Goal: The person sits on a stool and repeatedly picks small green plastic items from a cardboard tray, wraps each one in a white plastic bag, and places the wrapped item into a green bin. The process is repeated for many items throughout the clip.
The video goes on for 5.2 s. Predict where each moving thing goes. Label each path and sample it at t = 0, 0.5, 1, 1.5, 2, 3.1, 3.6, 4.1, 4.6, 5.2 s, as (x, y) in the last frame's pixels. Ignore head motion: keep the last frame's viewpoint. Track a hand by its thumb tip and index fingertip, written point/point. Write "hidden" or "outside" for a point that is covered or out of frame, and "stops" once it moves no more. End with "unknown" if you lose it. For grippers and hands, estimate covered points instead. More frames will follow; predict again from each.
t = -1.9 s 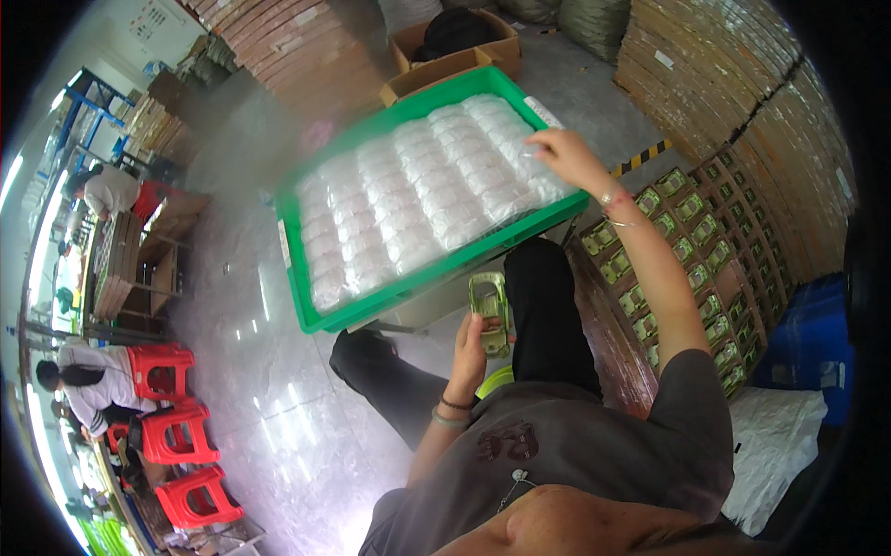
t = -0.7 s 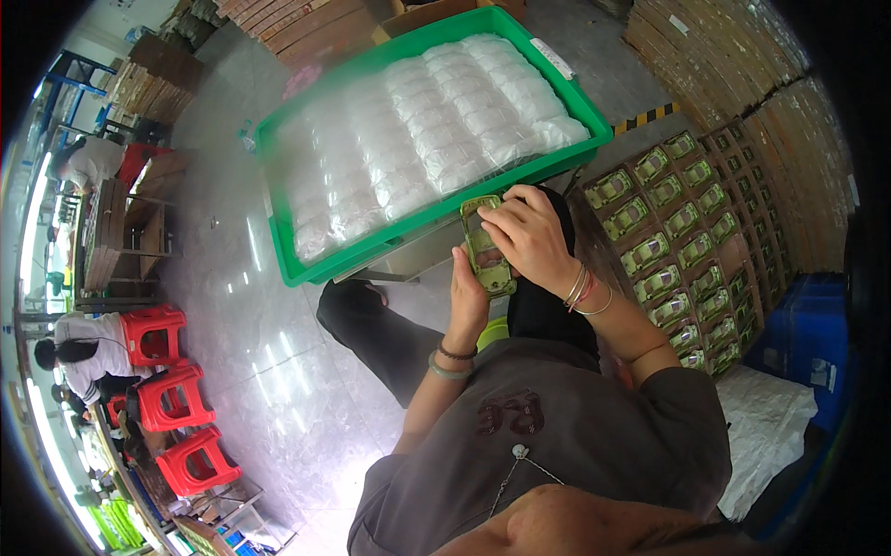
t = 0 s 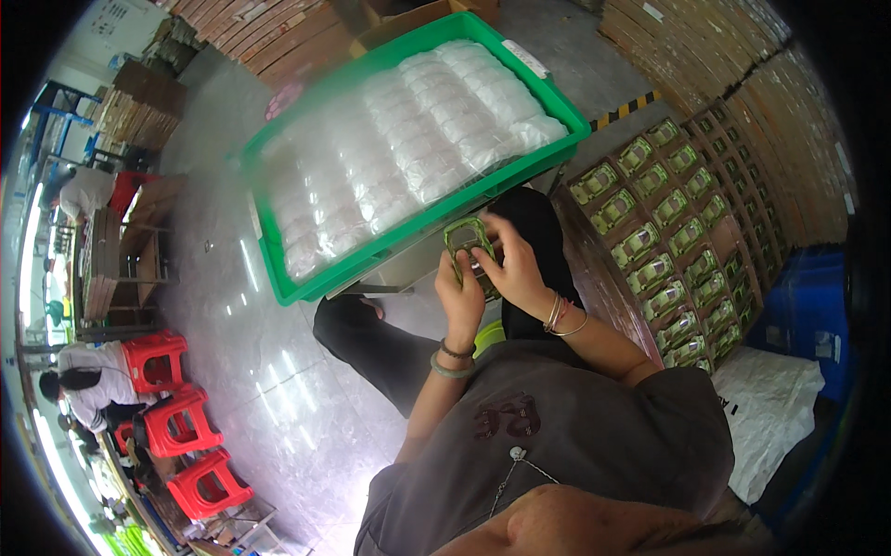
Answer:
green toy car shell: (472, 254) (530, 249) (725, 247) (727, 236) stops
green toy car shell: (734, 267) (734, 267) (734, 267) (736, 254) (542, 281) (470, 263) (469, 269) (473, 272) (483, 260) (598, 262)
clear plastic car window insert: (469, 250) (530, 246) (721, 247) hidden hidden hidden hidden hidden hidden hidden
clear plastic car window insert: hidden hidden hidden hidden hidden (484, 273) (469, 264) (473, 268) (481, 258) (585, 262)
left hand: (463, 251)/(468, 251) (524, 258)/(514, 241) (512, 270)/(513, 265) (513, 274)/(515, 269) (532, 287)/(537, 266) (444, 263)/(482, 260) (437, 265)/(476, 255) (460, 263)/(478, 261) (471, 258)/(475, 258) (545, 268)/(539, 252)
right hand: (476, 248)/(480, 233) (527, 251)/(530, 242) (722, 254)/(722, 259) (732, 252)/(743, 252) (546, 262)/(535, 242) (508, 259)/(500, 248) (474, 253)/(466, 241) (477, 255)/(468, 240) (481, 258)/(486, 250) (587, 256)/(584, 254)

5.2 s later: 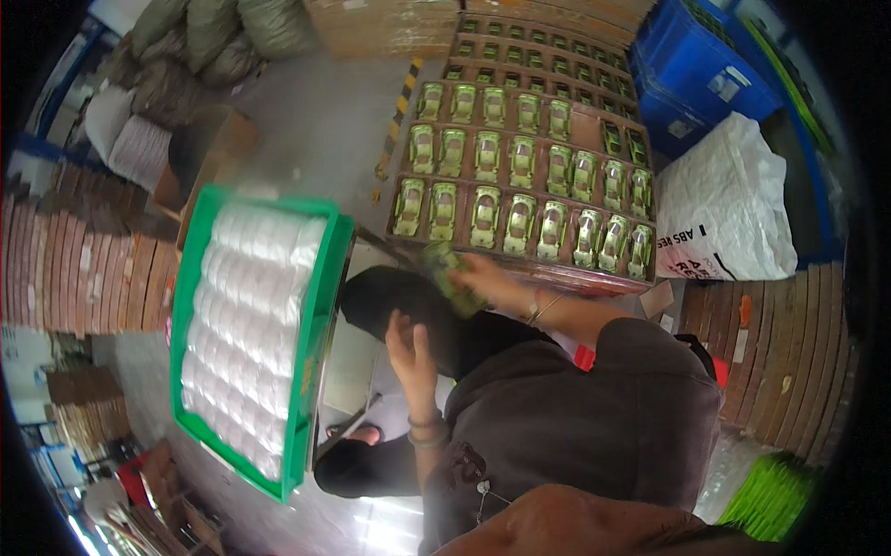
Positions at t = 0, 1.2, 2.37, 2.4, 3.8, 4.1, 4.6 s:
green toy car shell: (452, 278) (584, 128) stops
green toy car shell: (613, 138) (615, 128) (366, 377) (365, 377) (345, 381) (352, 381) (371, 363)
clear plastic car window insert: hidden hidden (232, 226) (230, 225) (359, 357) (367, 358) (391, 325)
left hand: (415, 327)/(404, 316) (392, 356)/(398, 349) (359, 392)/(380, 365) (358, 393)/(377, 366) (342, 379)/(378, 348) (347, 377)/(381, 347) (372, 355)/(378, 343)
right hand: (448, 275)/(448, 271) (608, 128)/(619, 119) (255, 231)/(251, 219) (252, 233)/(249, 221) (352, 348)/(341, 347) (353, 347)/(345, 344) (376, 352)/(353, 347)

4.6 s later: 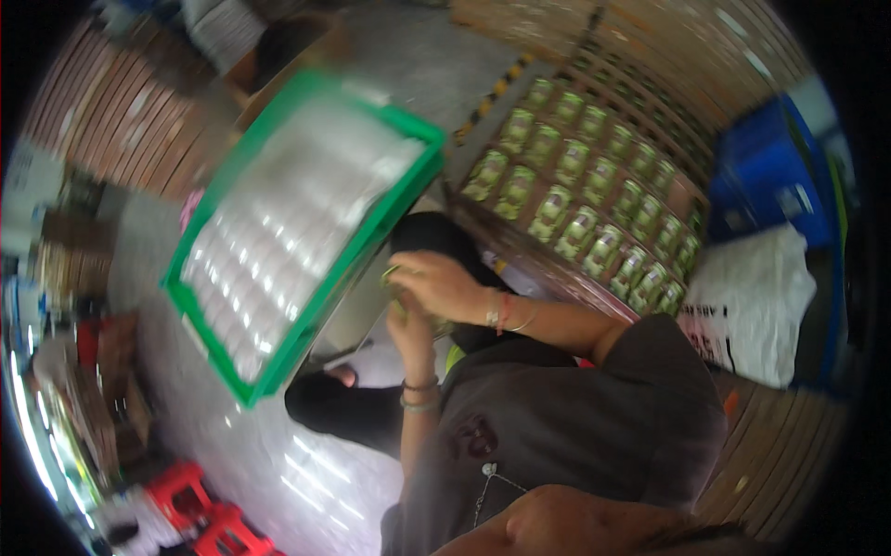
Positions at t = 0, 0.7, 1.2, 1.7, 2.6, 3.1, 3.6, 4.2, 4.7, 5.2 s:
green toy car shell: (414, 296) (494, 243) (679, 200) (672, 191) stops
green toy car shell: (695, 220) (695, 220) (695, 220) (694, 215) (412, 281) (379, 316) (390, 283) (395, 281) (404, 277) (423, 286)
clear plastic car window insert: (440, 269) (479, 244) (670, 203) hidden hidden hidden hidden hidden hidden hidden
clear plastic car window insert: hidden hidden hidden hidden hidden (313, 115) (403, 193) (402, 266) (415, 267) (429, 278)
left hand: (405, 293)/(412, 285) (477, 249)/(472, 252) (403, 443)/(422, 416) (444, 487)/(501, 430) (402, 298)/(430, 281) (381, 326)/(407, 310) (384, 290)/(408, 273) (381, 288)/(407, 256) (387, 287)/(410, 256) (424, 272)/(428, 273)
right hand: (414, 290)/(396, 275) (482, 248)/(484, 243) (671, 206)/(667, 209) (682, 220)/(686, 224) (389, 212)/(379, 203) (325, 122)/(322, 114) (433, 190)/(412, 178) (414, 252)/(401, 242) (418, 249)/(410, 240) (429, 264)/(416, 252)

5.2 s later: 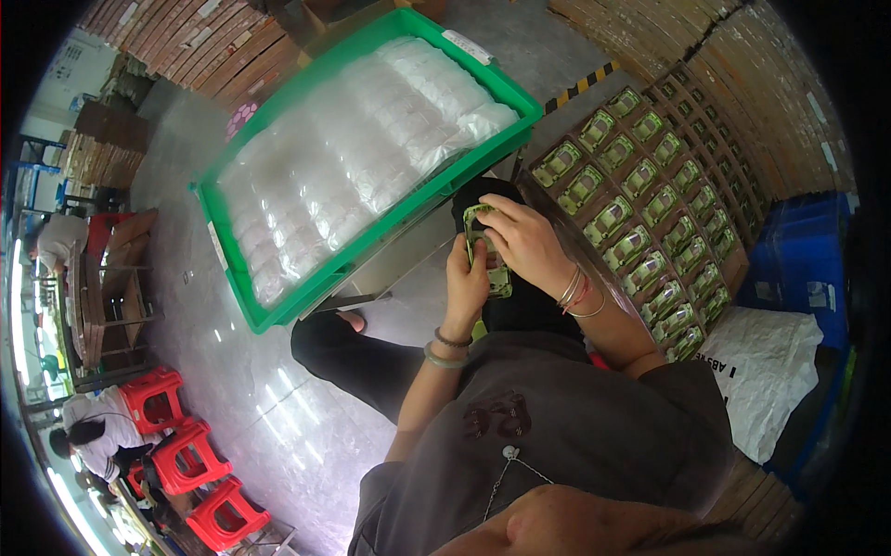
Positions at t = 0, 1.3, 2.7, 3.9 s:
green toy car shell: (713, 222) (713, 222) (687, 207) (720, 221)
green toy car shell: (724, 243) (724, 243) (699, 227) (730, 240)
green toy car shell: (487, 252) (730, 279) (703, 243) (738, 261)
clear plastic car window insert: (486, 246) (729, 279) hidden hidden
left hand: (482, 239)/(485, 241) (587, 236)/(584, 237) (549, 202)/(559, 208) (557, 162)/(545, 158)
right hand: (492, 233)/(483, 216) (728, 281)/(723, 283) (594, 207)/(603, 206) (603, 297)/(620, 268)

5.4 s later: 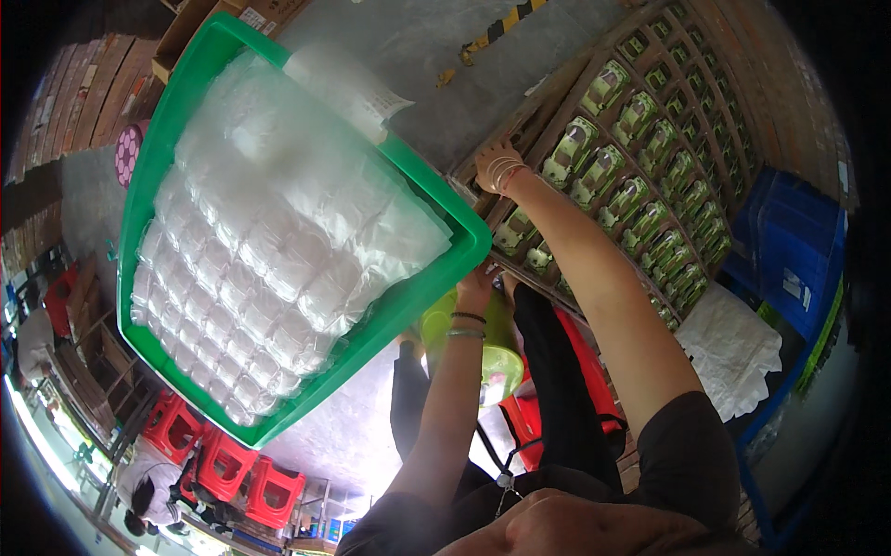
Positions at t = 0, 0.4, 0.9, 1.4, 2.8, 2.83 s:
green toy car shell: (692, 199) (688, 211) (694, 211) (676, 202) (641, 197) (642, 197)
green toy car shell: (703, 222) (702, 227) (709, 231) (694, 223) (664, 216) (665, 216)
green toy car shell: (711, 239) (713, 241) (722, 247) (707, 241) (680, 232) (681, 232)
green toy car shell: (720, 253) (723, 253) (733, 261) (719, 259) (696, 249) (698, 249)
brown cardboard tray of car shells: (626, 202) (618, 239) (627, 240) (614, 241) (591, 227) (592, 227)
black waist bag: hidden hidden (629, 449) (581, 454) (594, 300) (597, 299)
left hand: (457, 244)/(473, 237) (453, 291)/(477, 284) (460, 261)/(486, 259) (468, 253)/(479, 251) (429, 315)/(421, 306) (431, 300)/(423, 290)
right hand: (483, 175)/(484, 154) (474, 250)/(472, 231) (512, 295)/(513, 279) (573, 456)/(585, 467) (664, 302)/(667, 303) (673, 305)/(674, 305)

